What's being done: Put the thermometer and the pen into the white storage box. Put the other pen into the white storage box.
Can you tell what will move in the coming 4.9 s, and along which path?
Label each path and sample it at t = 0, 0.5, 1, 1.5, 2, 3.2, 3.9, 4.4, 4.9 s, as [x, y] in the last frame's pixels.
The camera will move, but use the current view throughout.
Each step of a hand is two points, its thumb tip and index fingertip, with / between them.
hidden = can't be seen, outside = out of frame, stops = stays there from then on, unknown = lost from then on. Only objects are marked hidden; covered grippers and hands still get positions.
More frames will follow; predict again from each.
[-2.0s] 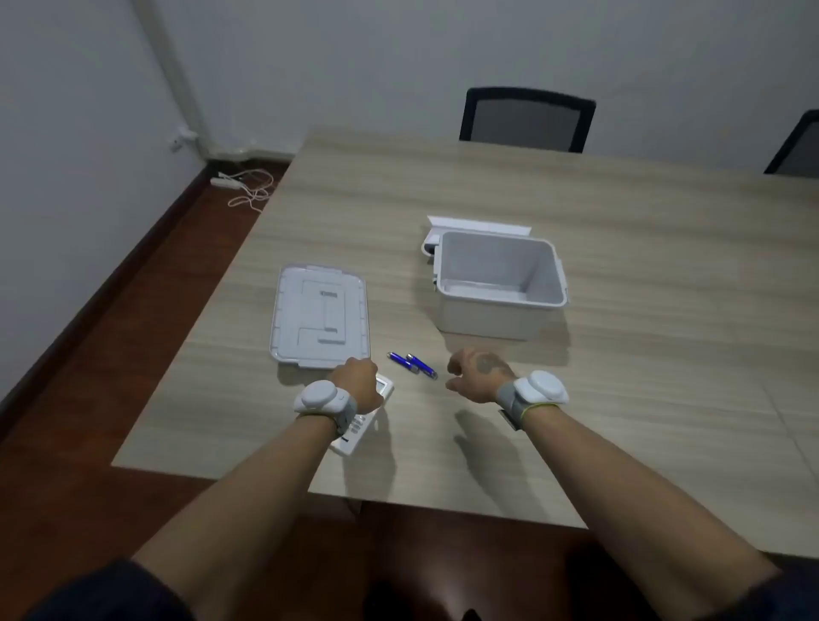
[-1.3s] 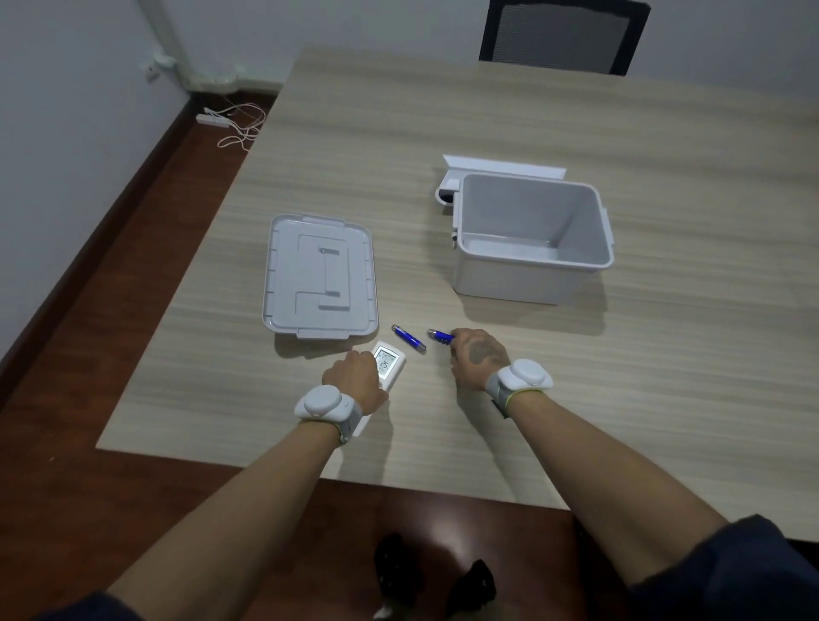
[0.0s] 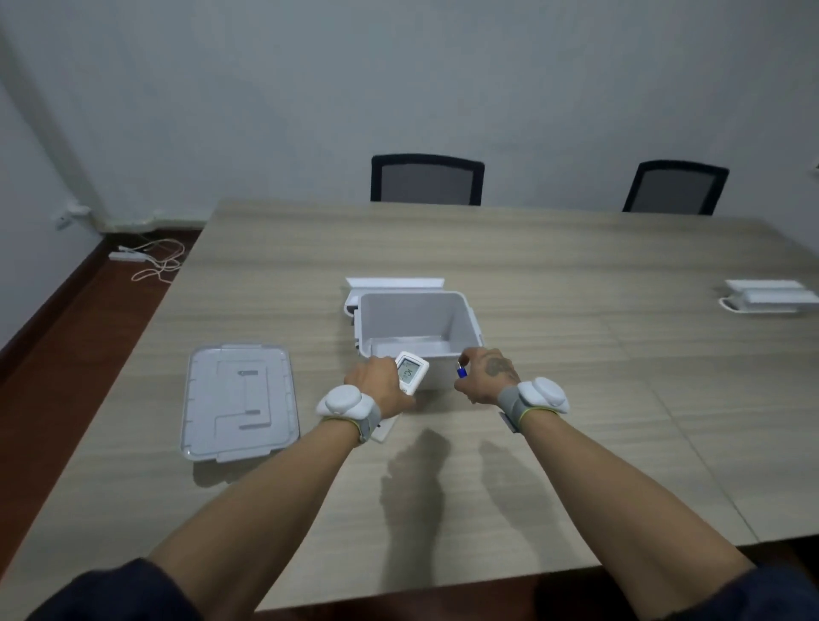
white digital thermometer: [398, 393] [413, 317] [404, 332] [401, 350] [395, 358] [388, 358] stops
blue pen: [462, 373] [446, 300] [431, 332] [421, 338] [416, 346] [410, 354] stops
blue pen: [331, 445] [331, 445] [331, 445] [331, 445] [331, 445] [331, 445] [331, 445] [340, 388] [349, 334]
left hand: [410, 403]/[392, 385] [428, 318]/[410, 316] [423, 327]/[400, 327] [415, 347]/[396, 345] [409, 348]/[379, 336] [378, 338]/[377, 336] [323, 410]/[318, 415] [328, 445]/[315, 429] [354, 339]/[347, 329]
right hand: [461, 382]/[462, 368] [450, 315]/[445, 319] [429, 340]/[434, 344] [418, 343]/[424, 351] [415, 354]/[423, 359] [469, 332]/[473, 324] [464, 343]/[468, 334] [465, 340]/[468, 332] [460, 338]/[468, 328]

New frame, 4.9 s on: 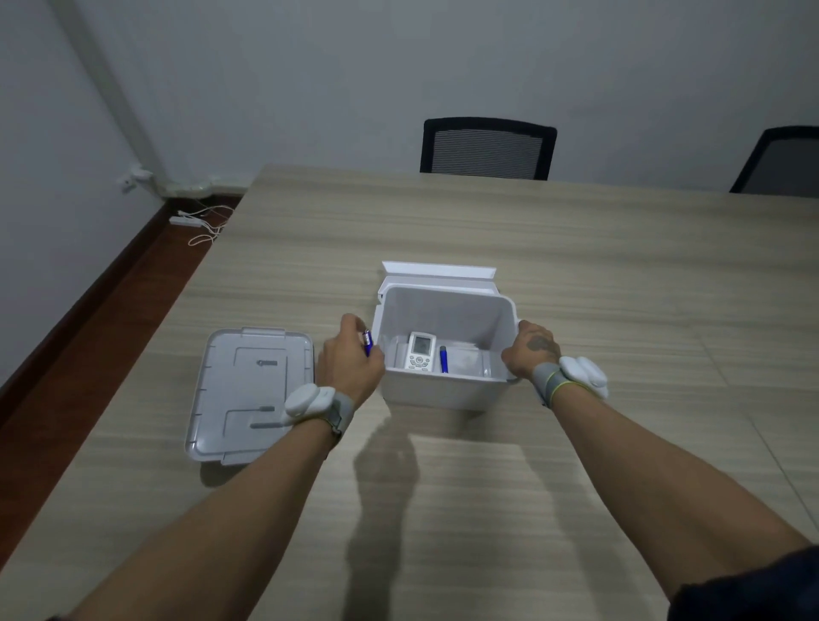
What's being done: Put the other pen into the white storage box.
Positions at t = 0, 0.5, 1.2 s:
blue pen: [367, 342] [458, 320] [465, 364]
left hand: [377, 344]/[369, 330] [457, 327]/[453, 321] [466, 354]/[461, 355]
right hand: [507, 348]/[519, 336] [515, 317]/[524, 307] [510, 311]/[509, 310]

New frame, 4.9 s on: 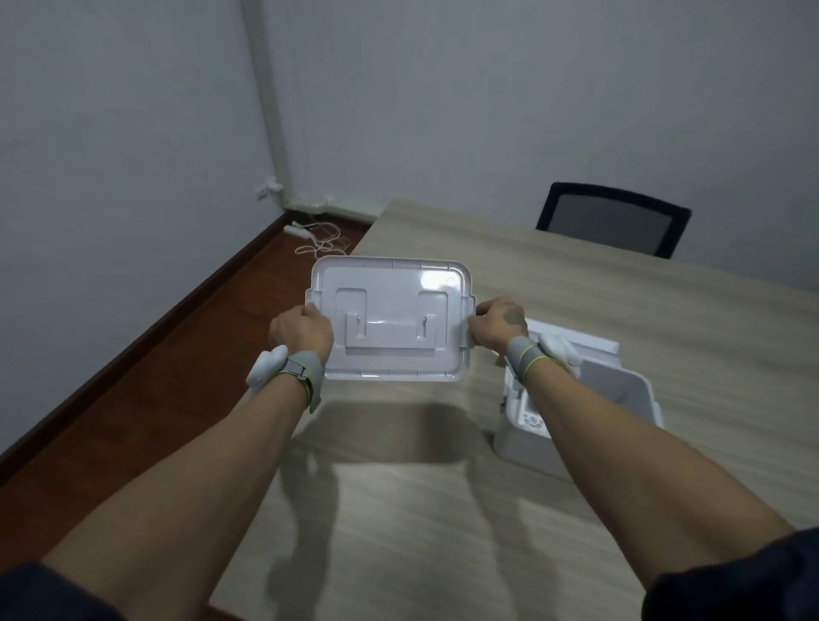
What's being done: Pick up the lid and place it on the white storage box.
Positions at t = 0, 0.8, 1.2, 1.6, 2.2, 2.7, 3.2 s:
white storage box lid: [390, 319] [606, 306] [605, 360] [588, 386] [578, 398] stops
left hand: [303, 304]/[314, 322] [494, 272]/[509, 285] [514, 334]/[517, 325] [515, 350]/[510, 363] [522, 369]/[502, 374] [519, 378]/[502, 381] [519, 378]/[507, 390]
right hand: [479, 326]/[471, 333] [721, 311]/[704, 324] [677, 373]/[688, 369] [649, 405]/[667, 397] [639, 415]/[651, 407] [639, 422]/[649, 417] [640, 420]/[649, 430]

